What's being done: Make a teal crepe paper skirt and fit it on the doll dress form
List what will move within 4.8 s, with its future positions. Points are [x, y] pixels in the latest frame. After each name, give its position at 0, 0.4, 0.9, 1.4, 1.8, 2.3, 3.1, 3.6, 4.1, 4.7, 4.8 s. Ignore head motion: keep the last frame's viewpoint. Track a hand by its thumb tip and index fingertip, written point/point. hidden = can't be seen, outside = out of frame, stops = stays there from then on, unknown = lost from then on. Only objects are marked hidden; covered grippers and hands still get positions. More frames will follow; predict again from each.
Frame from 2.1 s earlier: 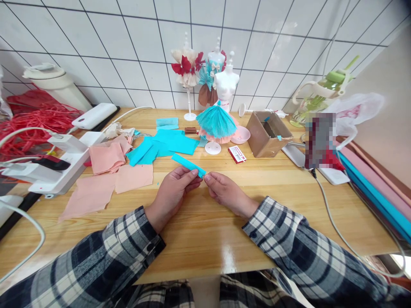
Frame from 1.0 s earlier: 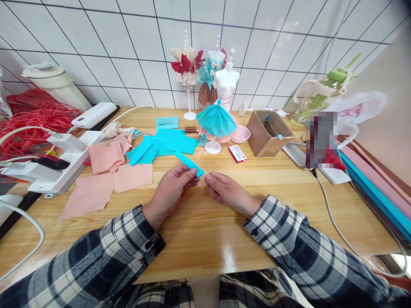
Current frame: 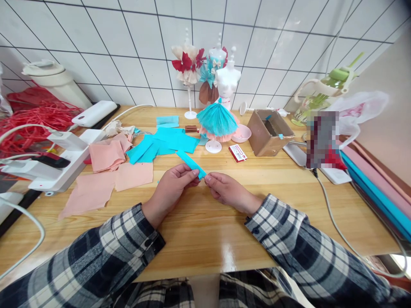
small metal thread snips: hidden hidden [206, 179] [212, 178] [218, 173] [210, 182] stops
right hand: [204, 176]/[211, 188] [204, 175]/[212, 187] [204, 176]/[211, 188] [201, 179]/[202, 183] [202, 178]/[206, 178] [207, 170]/[204, 189] [203, 175]/[207, 195] [202, 176]/[210, 195] [204, 172]/[208, 192] stops

